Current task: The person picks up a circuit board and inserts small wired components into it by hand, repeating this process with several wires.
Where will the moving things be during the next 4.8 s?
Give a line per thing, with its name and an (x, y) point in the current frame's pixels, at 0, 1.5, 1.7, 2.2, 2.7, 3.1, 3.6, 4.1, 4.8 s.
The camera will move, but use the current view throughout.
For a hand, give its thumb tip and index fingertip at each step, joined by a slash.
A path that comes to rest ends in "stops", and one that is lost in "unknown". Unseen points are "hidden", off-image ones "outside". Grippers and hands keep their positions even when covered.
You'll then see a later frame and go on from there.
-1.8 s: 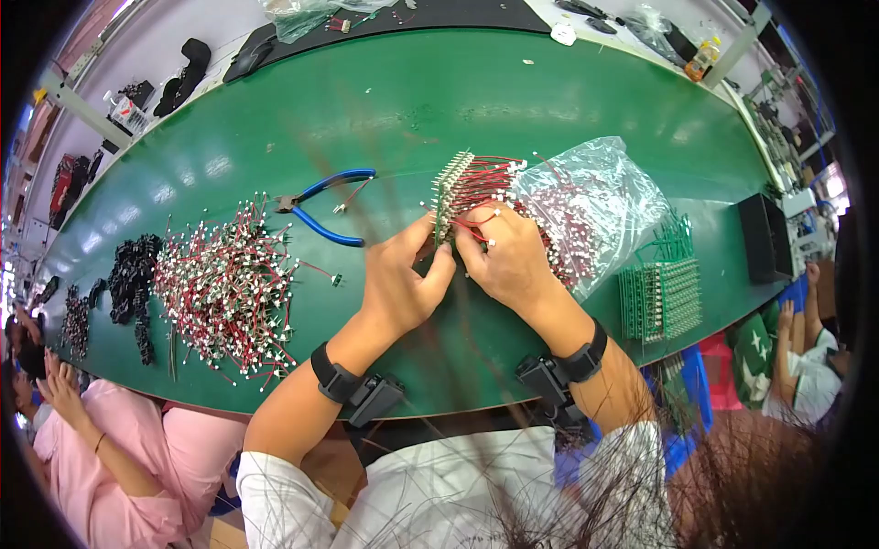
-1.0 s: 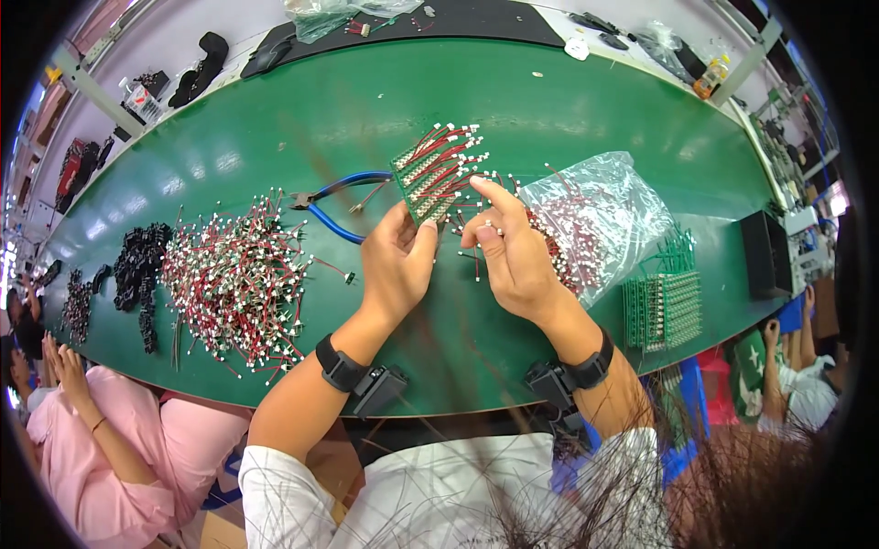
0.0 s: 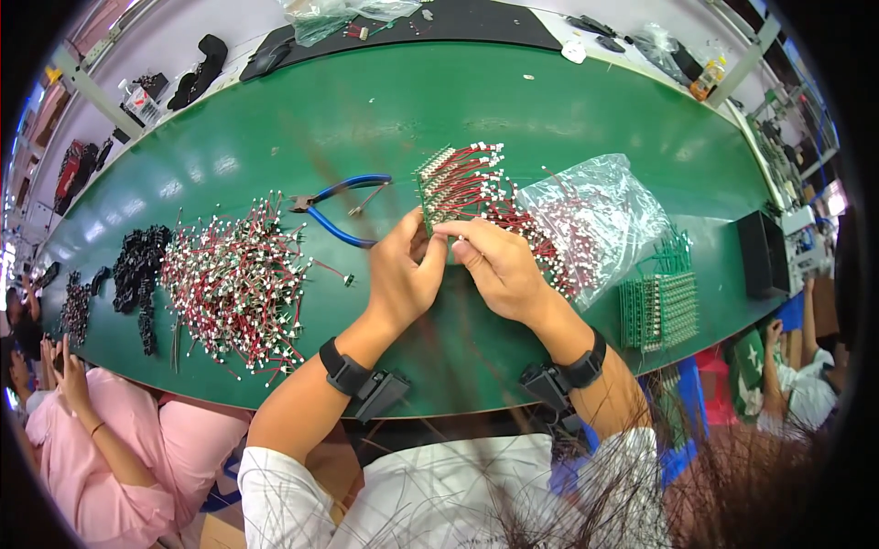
green circuit board with red wires: (437, 191) (458, 203) (458, 202) (459, 204) (426, 185) (424, 183) (446, 191) (460, 198) (464, 199)
red wire with white connectors: (456, 239) (478, 241) (480, 238) (482, 241) hidden hidden hidden hidden hidden
red wire with white connectors: hidden hidden hidden hidden (484, 218) (470, 234) (471, 238) stops
left hand: (442, 234)/(434, 203) (450, 246)/(450, 214) (453, 245)/(452, 214) (454, 251)/(453, 224) (430, 227)/(426, 197) (428, 223)/(426, 197) (444, 238)/(437, 204) (451, 249)/(447, 211) (452, 250)/(453, 212)
right hand: (459, 243)/(446, 225) (468, 236)/(475, 234) (468, 233)/(476, 229) (469, 234)/(474, 230) (488, 221)/(477, 199) (467, 238)/(461, 212) (466, 237)/(465, 230) (468, 237)/(472, 235) (467, 237)/(474, 238)

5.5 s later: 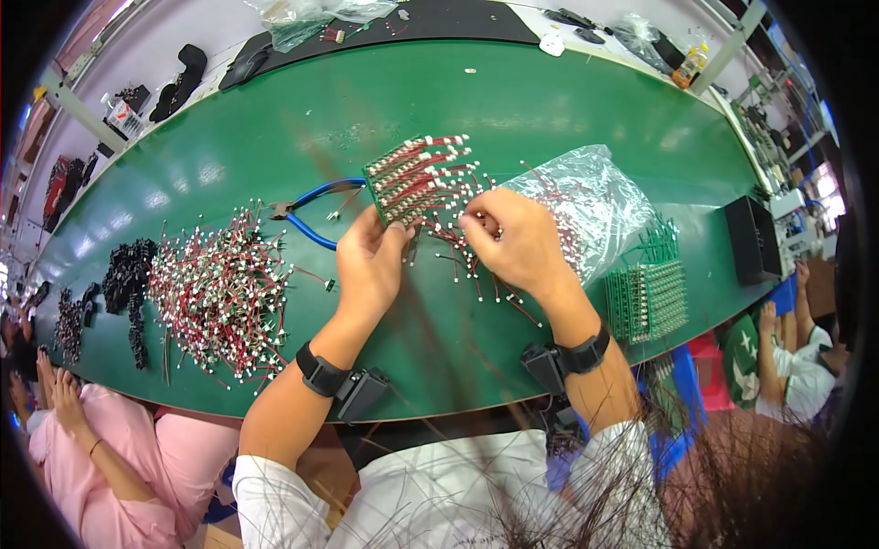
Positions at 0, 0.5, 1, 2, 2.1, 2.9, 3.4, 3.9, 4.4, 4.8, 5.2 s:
green circuit board with red wires: (401, 184) (394, 184) (378, 179) (406, 175) (407, 175) (436, 193) (443, 197) (443, 201) stops
red wire with white connectors: hidden (448, 239) (490, 185) (448, 223) (447, 224) (460, 230) (465, 235) (465, 232) (471, 233) (466, 238) (465, 243)
left hand: (399, 221)/(403, 197) (395, 218)/(398, 194) (382, 213)/(385, 192) (409, 220)/(400, 193) (411, 222)/(401, 193) (428, 236)/(427, 210) (430, 242)/(429, 215) (436, 245)/(435, 217) (439, 246)/(440, 223) (432, 245)/(433, 231) (433, 249)/(432, 242)
right hand: (470, 218)/(480, 215) (456, 245)/(463, 232) (489, 186)/(491, 188) (447, 231)/(434, 226) (442, 232)/(431, 226) (449, 231)/(454, 238) (455, 235)/(460, 240) (459, 235)/(465, 248) (461, 237)/(468, 252) (456, 242)/(464, 250) (455, 245)/(456, 247)

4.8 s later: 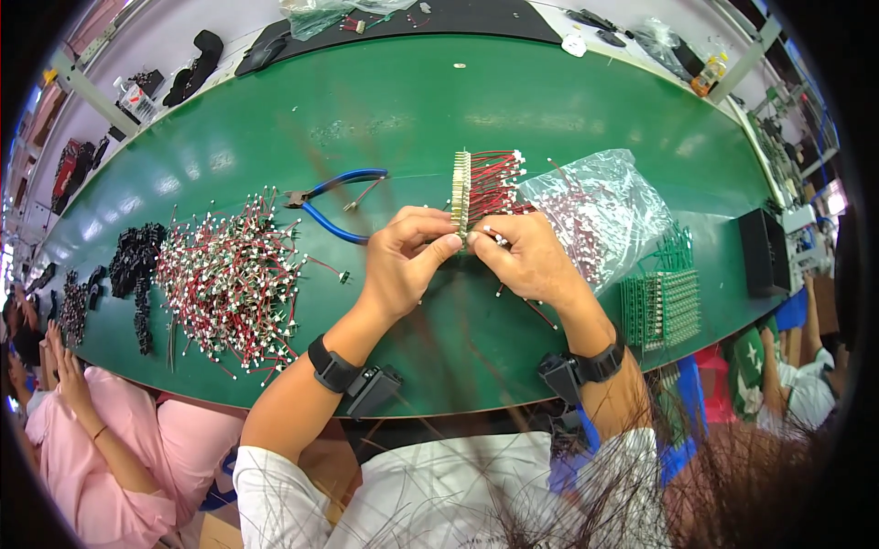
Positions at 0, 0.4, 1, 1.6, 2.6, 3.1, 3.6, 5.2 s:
green circuit board with red wires: (461, 199) (461, 200) (462, 190) (459, 187) (439, 196) (412, 195) (382, 195) (398, 202)
red wire with white connectors: (488, 236) (486, 241) (477, 236) (480, 235) (505, 212) (469, 216) hidden hidden
red wire with white connectors: hidden hidden hidden hidden hidden hidden (472, 207) (469, 225)
left hand: (452, 241)/(454, 227) (454, 246)/(453, 238) (450, 242)/(445, 219) (448, 235)/(440, 217) (425, 222)/(426, 194) (416, 225)/(412, 192) (415, 218)/(397, 180) (429, 224)/(404, 186)
right hand: (477, 239)/(485, 248) (476, 242)/(477, 245) (468, 238)/(467, 237) (469, 236)/(466, 235) (478, 213)/(480, 220) (449, 226)/(454, 217) (480, 213)/(473, 216) (477, 220)/(471, 217)

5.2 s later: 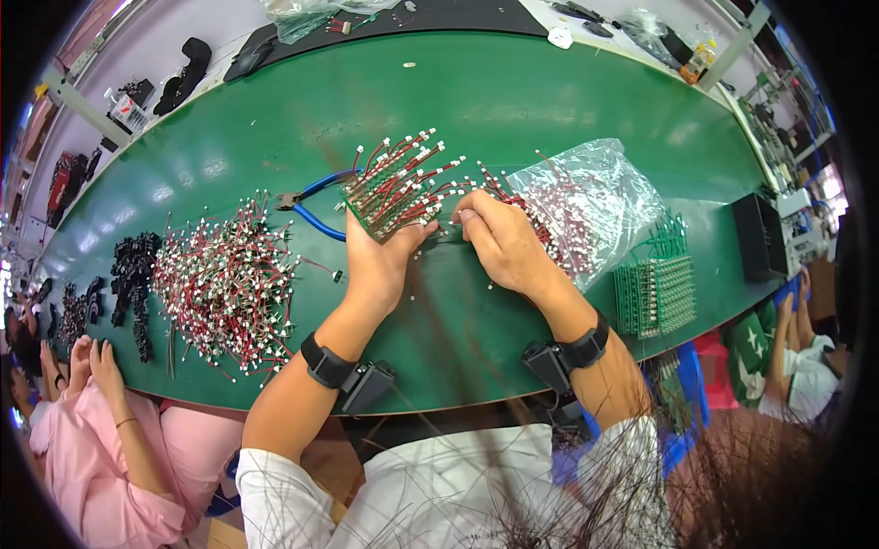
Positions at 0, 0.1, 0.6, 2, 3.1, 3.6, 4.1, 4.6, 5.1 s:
green circuit board with red wires: (387, 200) (384, 201) (393, 200) (414, 206) (416, 207) (384, 198) (357, 193) (364, 194) (380, 196)
red wire with white connectors: (459, 220) (457, 218) (455, 217) (455, 243) (445, 244) hidden hidden hidden hidden
left hand: (418, 220)/(392, 184) (420, 220)/(393, 184) (425, 228)/(415, 191) (442, 234)/(429, 200) (437, 237)/(425, 195) (410, 223)/(402, 186) (388, 210)/(374, 179) (395, 210)/(379, 183) (405, 220)/(394, 184)
right hand: (466, 214)/(460, 211) (464, 212)/(460, 211) (460, 221)/(461, 215) (456, 233)/(463, 211) (461, 233)/(462, 221) (463, 215)/(457, 205) (471, 217)/(452, 199) (465, 225)/(454, 216) (457, 229)/(452, 221)

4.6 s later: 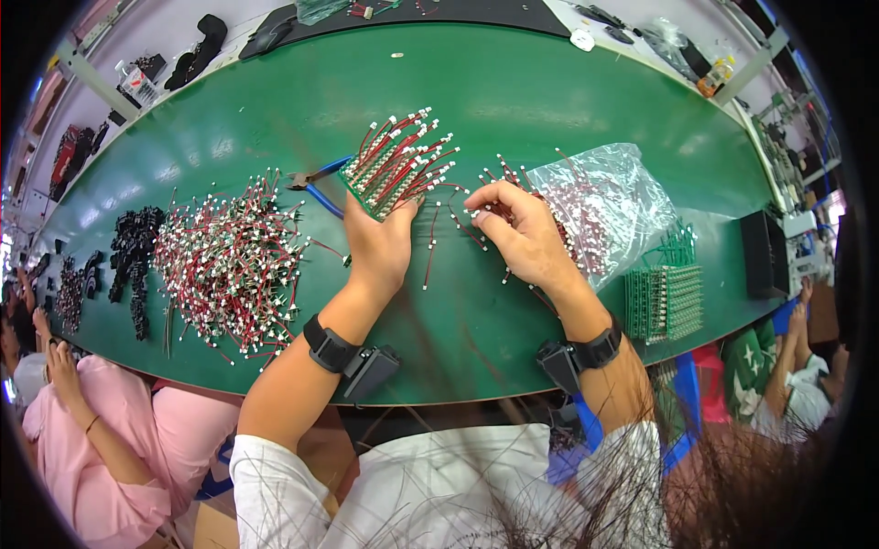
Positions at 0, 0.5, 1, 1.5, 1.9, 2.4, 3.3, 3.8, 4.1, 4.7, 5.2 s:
green circuit board with red wires: (380, 178) (397, 181) (405, 186) (414, 191) (419, 195) (422, 195) (432, 200) (418, 193) (393, 181) (397, 182) (410, 188)
red wire with white connectors: (481, 210) (474, 214) (469, 219) (468, 214) (468, 216) (462, 221) (466, 237) (460, 223) hidden hidden hidden
left hand: (411, 196)/(396, 168) (421, 208)/(413, 170) (427, 212)/(420, 177) (440, 221)/(430, 182) (445, 220)/(437, 180) (453, 216)/(441, 184) (451, 233)/(437, 179) (443, 215)/(427, 180) (423, 201)/(407, 169) (421, 203)/(406, 166) (440, 218)/(427, 174)
right hand: (482, 217)/(471, 207) (474, 221)/(469, 212) (465, 226)/(466, 215) (472, 216)/(480, 213) (473, 213)/(482, 208) (471, 219)/(484, 216) (470, 225)/(475, 216) (473, 218)/(478, 205) (489, 203)/(488, 178) (477, 217)/(469, 215) (465, 226)/(466, 222)

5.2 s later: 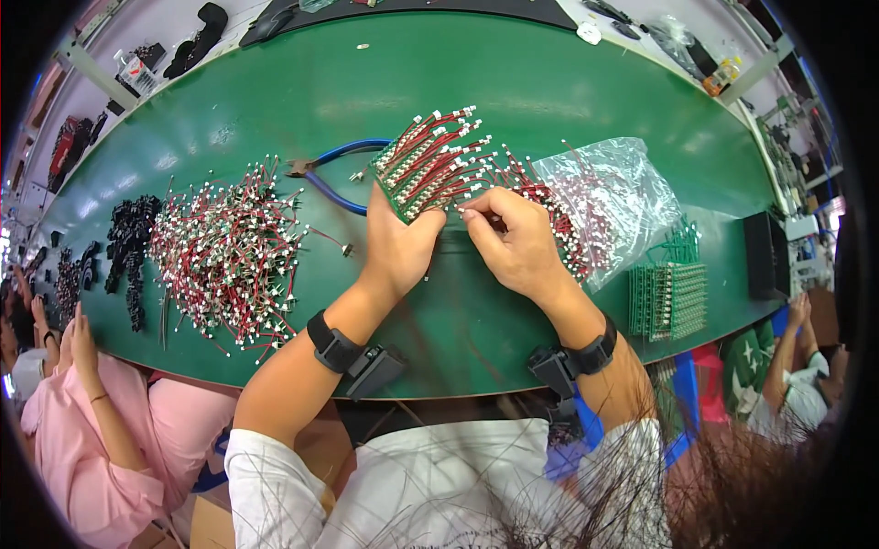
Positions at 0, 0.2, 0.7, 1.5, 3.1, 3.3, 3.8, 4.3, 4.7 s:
green circuit board with red wires: (412, 176) (415, 177) (431, 183) (440, 187) (424, 174) (429, 177) (437, 181) stops
red wire with white connectors: (468, 210) (465, 210) (469, 221) (473, 228) hidden hidden hidden hidden hidden
red wire with white connectors: hidden hidden hidden hidden (470, 198) (472, 206) (473, 212) (479, 218) (476, 222)
left hand: (443, 207)/(430, 162) (440, 212)/(436, 162) (458, 215)/(457, 180) (459, 223)/(464, 182) (457, 207)/(457, 173) (463, 209)/(466, 177) (463, 216)/(463, 177) stops
right hand: (468, 215)/(468, 211) (468, 214)/(472, 212) (474, 216)/(482, 209) (472, 219)/(484, 214) (475, 204)/(477, 196) stops

